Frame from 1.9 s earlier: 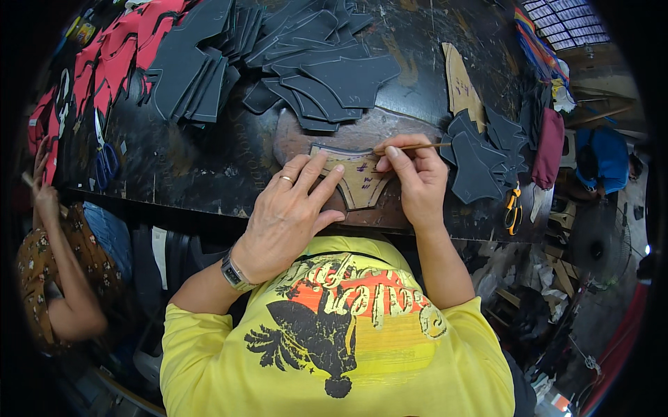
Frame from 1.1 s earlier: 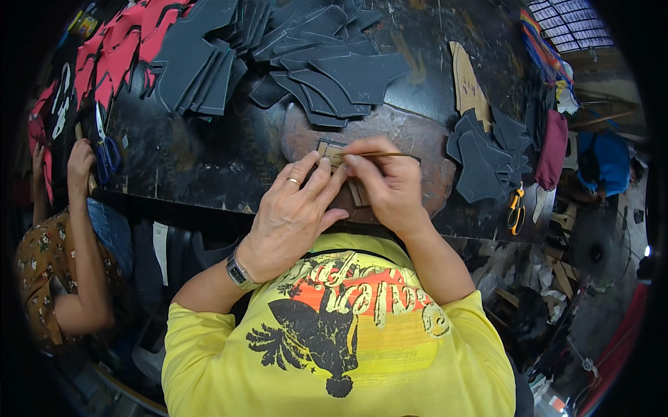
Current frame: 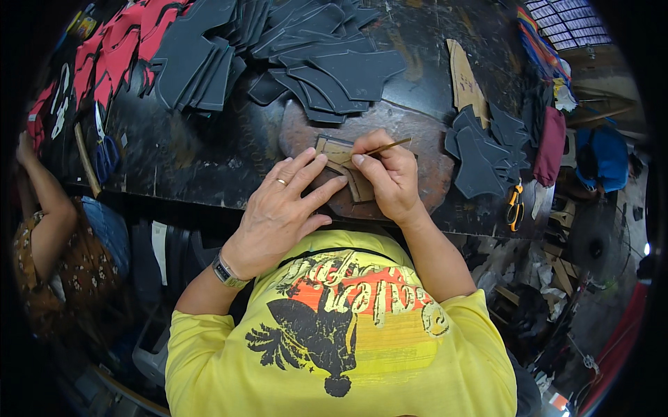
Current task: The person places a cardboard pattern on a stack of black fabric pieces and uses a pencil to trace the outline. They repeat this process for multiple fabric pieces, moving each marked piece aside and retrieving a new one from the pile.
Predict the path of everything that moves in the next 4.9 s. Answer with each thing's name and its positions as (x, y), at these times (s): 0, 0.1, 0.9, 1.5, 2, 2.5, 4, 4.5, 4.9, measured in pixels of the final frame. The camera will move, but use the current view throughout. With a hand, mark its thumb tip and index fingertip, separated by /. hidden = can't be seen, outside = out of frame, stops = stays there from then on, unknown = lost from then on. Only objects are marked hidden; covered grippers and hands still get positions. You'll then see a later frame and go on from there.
thin pencil: (382, 148) (374, 153) (377, 179) (373, 190) (405, 165) (501, 173) (515, 181) hidden hidden
small Y-shaped cardboard pattern: (352, 169) (350, 170) (351, 163) (357, 162) (364, 167) (475, 155) (408, 188) stops
single black fabric piece: (340, 141) (338, 140) (365, 145) (367, 144) (356, 142) (473, 130) (477, 174) (477, 174) hidden
left hand: (324, 220)/(340, 177) (324, 221)/(340, 179) (325, 215)/(343, 176) (320, 211)/(339, 176) (318, 212)/(336, 176) (325, 200)/(334, 166) (447, 183)/(470, 121) (453, 178)/(456, 125) (460, 178)/(462, 125)
right hand: (357, 158)/(353, 156) (353, 161)/(349, 159) (363, 183)/(358, 181) (361, 200)/(360, 197) (392, 162)/(396, 149) (492, 167)/(494, 163) (501, 176)/(504, 178) stops

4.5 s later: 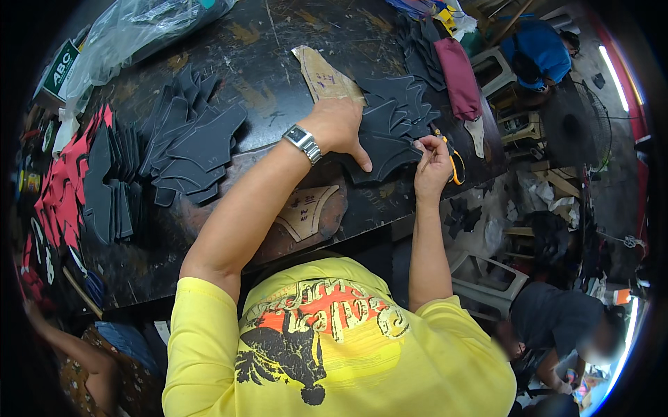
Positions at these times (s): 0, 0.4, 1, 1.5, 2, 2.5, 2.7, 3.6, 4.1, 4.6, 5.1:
thin pencil: hidden hidden hidden hidden hidden (410, 108) (406, 112) hidden hidden hidden (371, 106)
stack of small black fabric pieces: (392, 127) (393, 130) (388, 133) (390, 136) (390, 145) (399, 150) (400, 157) (398, 163) (397, 140) (278, 56) (320, 105)
long cardboard patterns: (327, 78) (327, 78) (327, 78) (327, 78) (327, 78) (327, 78) (327, 78) (327, 78) (327, 78) (339, 86) (305, 49)
left hand: (363, 172)/(345, 121) (369, 168)/(350, 117) (370, 173)/(356, 114) (369, 171)/(359, 115) (373, 172)/(367, 117) (374, 161)/(393, 84) (373, 166)/(388, 95) (371, 173)/(382, 112) (377, 162)/(378, 120) (280, 58)/(262, 38) (296, 125)/(300, 97)
right hand: (415, 141)/(419, 140) (421, 139)/(424, 137) (409, 91)/(421, 94) (387, 77)/(388, 60) (393, 109)/(396, 94) (393, 117)/(387, 102) (391, 111)/(385, 104) (438, 146)/(426, 144) (448, 122)/(428, 122) (319, 109)/(333, 93) (343, 103)/(347, 91)

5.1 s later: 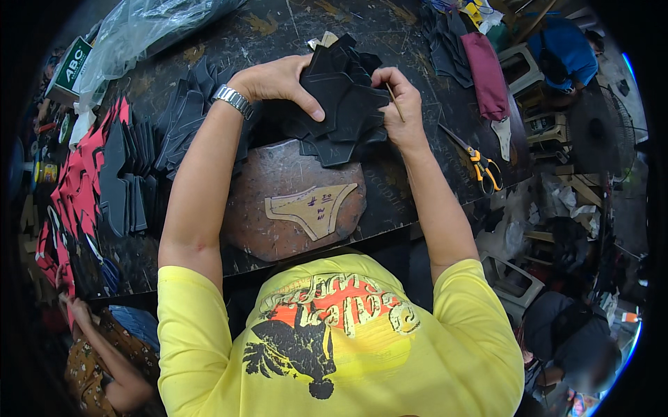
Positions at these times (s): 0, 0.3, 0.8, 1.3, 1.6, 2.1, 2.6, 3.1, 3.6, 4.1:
thin pencil: (395, 102) (401, 79) (381, 126) (360, 178) (347, 208) (517, 144) hidden hidden hidden hidden
small Y-shaped cardboard pattern: (315, 208) (315, 208) (315, 208) (315, 208) (313, 208) (472, 106) (501, 137) (509, 128) (509, 132) (512, 142)
stack of small black fabric pieces: (340, 100) (334, 83) (306, 62) (320, 64) (307, 64) stops
long cardboard patterns: (326, 41) (353, 49) (389, 64) (393, 71) (402, 77) stops
maroon pouch: (486, 76) (486, 76) (486, 76) (486, 76) (486, 76) (486, 76) (486, 76) (486, 76) (486, 76) (482, 55)
left hand: (316, 120)/(320, 89) (315, 98)/(312, 67) (305, 67)/(281, 37) (305, 57)/(290, 12) (311, 78)/(299, 21) (283, 243)/(283, 224) (272, 229)/(272, 219) stops
right hand: (366, 97)/(370, 85) (365, 65)/(371, 60) (368, 82)/(376, 74) (401, 89)/(391, 84) (329, 215)/(325, 176) (481, 132)/(493, 121) (501, 140)/(514, 132) (501, 131)/(510, 122) (507, 133)/(514, 128) (470, 69)/(477, 64)

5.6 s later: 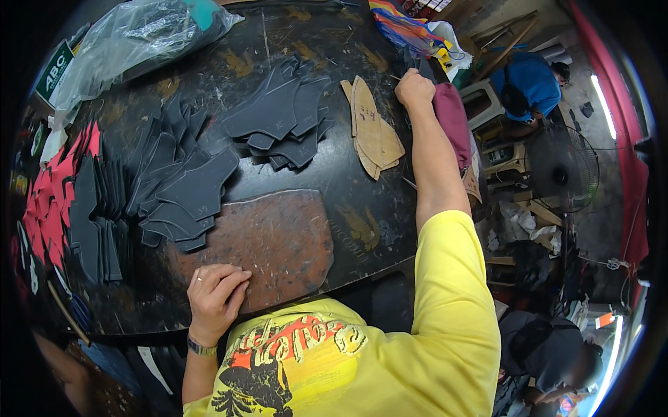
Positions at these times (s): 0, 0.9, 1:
pile of narrow dark fabric pieces: (413, 65) (401, 84) (401, 84)
left hand: (242, 283)/(245, 275) (345, 105)/(347, 109) (342, 105)/(351, 113)
right hand: (405, 79)/(415, 75) (402, 131)/(411, 106) (390, 142)/(397, 115)

